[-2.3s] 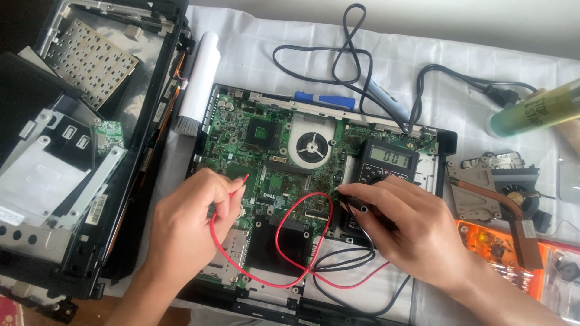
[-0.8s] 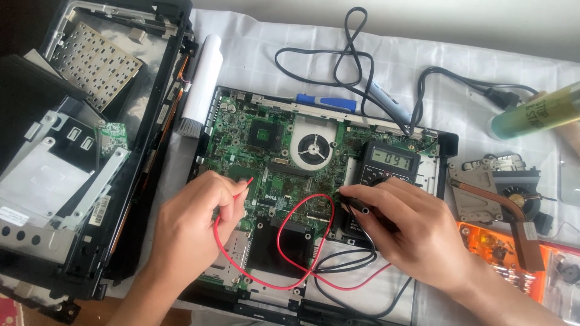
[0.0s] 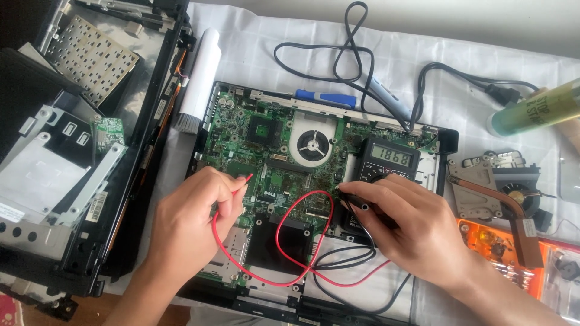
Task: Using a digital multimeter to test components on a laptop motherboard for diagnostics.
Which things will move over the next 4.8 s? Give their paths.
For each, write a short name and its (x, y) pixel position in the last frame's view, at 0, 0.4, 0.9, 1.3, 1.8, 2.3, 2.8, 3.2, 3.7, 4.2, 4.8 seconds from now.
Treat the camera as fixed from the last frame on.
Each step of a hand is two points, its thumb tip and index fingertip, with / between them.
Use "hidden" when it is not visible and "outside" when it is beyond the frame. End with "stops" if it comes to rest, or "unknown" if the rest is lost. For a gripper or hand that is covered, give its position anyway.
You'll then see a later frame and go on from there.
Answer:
red multimeter test lead: (215, 230) (215, 231) (215, 229) (215, 230) (215, 231) (213, 234) (213, 233) (207, 230) (201, 238) (278, 206) (283, 214)
left hand: (242, 189)/(219, 218) (242, 188)/(217, 216) (242, 188)/(218, 216) (241, 188)/(217, 218) (241, 189)/(217, 220) (238, 193)/(216, 221) (237, 195)/(216, 221) (241, 191)/(214, 217) (247, 206)/(211, 236) (332, 170)/(299, 183) (343, 187)/(301, 200)
right hand: (357, 206)/(346, 188) (359, 205)/(347, 188) (358, 206)/(347, 188) (358, 205)/(347, 187) (357, 206)/(347, 187) (358, 205)/(347, 187) (358, 206)/(347, 188) (358, 207)/(347, 187) (357, 208)/(345, 178) (397, 192)/(387, 176) (382, 199)/(381, 192)

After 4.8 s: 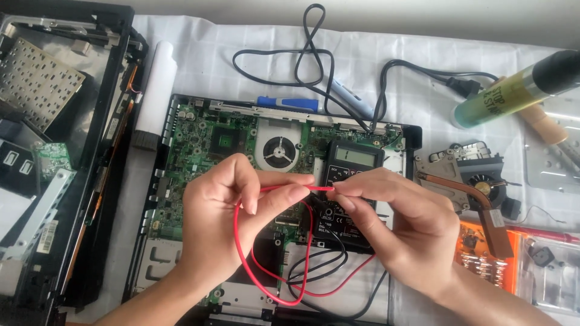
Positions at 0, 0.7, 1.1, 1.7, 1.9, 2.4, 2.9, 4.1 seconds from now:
red multimeter test lead: (237, 228) (243, 237) (242, 238) (240, 236) (242, 236) (242, 236) (185, 248) (150, 221)
left hand: (299, 194)/(254, 212) (308, 208)/(262, 225) (308, 208)/(262, 225) (307, 205)/(260, 222) (308, 206)/(262, 223) (307, 205)/(261, 224) (259, 203)/(217, 233) (194, 189)/(181, 196)
right hand: (342, 202)/(340, 196) (351, 201)/(346, 201) (354, 201)/(345, 201) (348, 200)/(351, 191) (348, 201)/(349, 192) (350, 198)/(348, 194) (337, 207)/(332, 188) (337, 209)/(314, 192)

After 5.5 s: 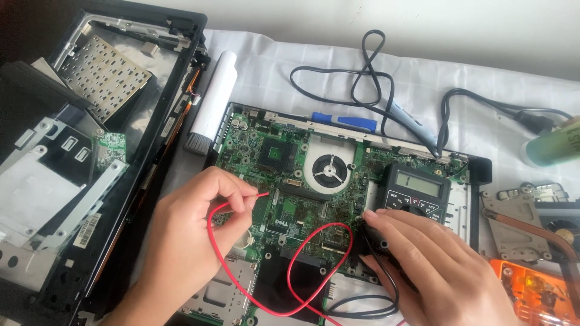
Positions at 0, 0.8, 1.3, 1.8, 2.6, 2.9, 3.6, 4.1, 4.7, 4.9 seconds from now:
left hand: (248, 207)/(235, 214) (246, 212)/(237, 215) (246, 212)/(237, 215) (244, 198)/(236, 211) (242, 205)/(235, 211) (237, 191)/(228, 207) (240, 199)/(233, 207) stops

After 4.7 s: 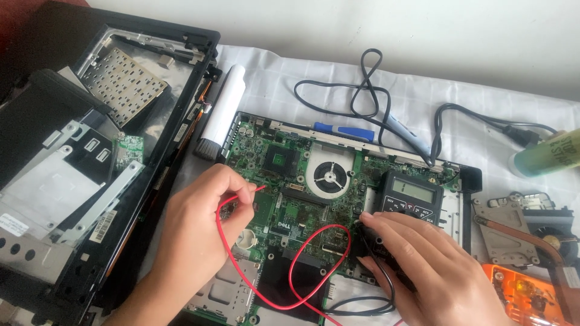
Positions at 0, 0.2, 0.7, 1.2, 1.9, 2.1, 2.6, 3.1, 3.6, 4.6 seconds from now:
red multimeter test lead: (219, 225) (219, 225) (220, 230) (203, 247) (217, 241) (217, 242) (217, 240) (220, 246) (215, 250) (218, 274)
left hand: (246, 202)/(243, 203) (246, 203)/(244, 204) (246, 202)/(244, 205) (245, 210)/(245, 210) (254, 205)/(248, 213) (257, 209)/(249, 216) (246, 209)/(252, 211) (251, 216)/(253, 219) (256, 211)/(255, 220) (251, 253)/(276, 237)

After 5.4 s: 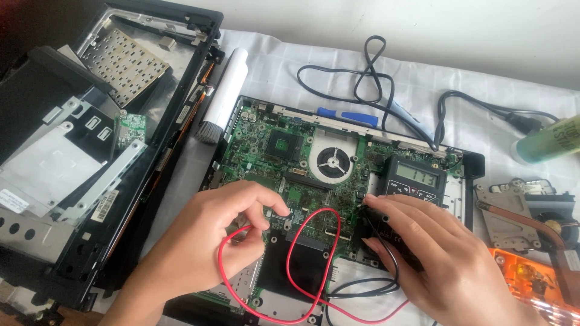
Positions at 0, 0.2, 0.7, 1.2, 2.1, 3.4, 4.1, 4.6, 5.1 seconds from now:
left hand: (250, 237)/(281, 219) (251, 238)/(282, 220) (255, 237)/(283, 218) (254, 235)/(282, 217) (257, 233)/(282, 211) (256, 236)/(284, 215) (258, 229)/(277, 206) (259, 233)/(281, 204) (256, 235)/(283, 201)

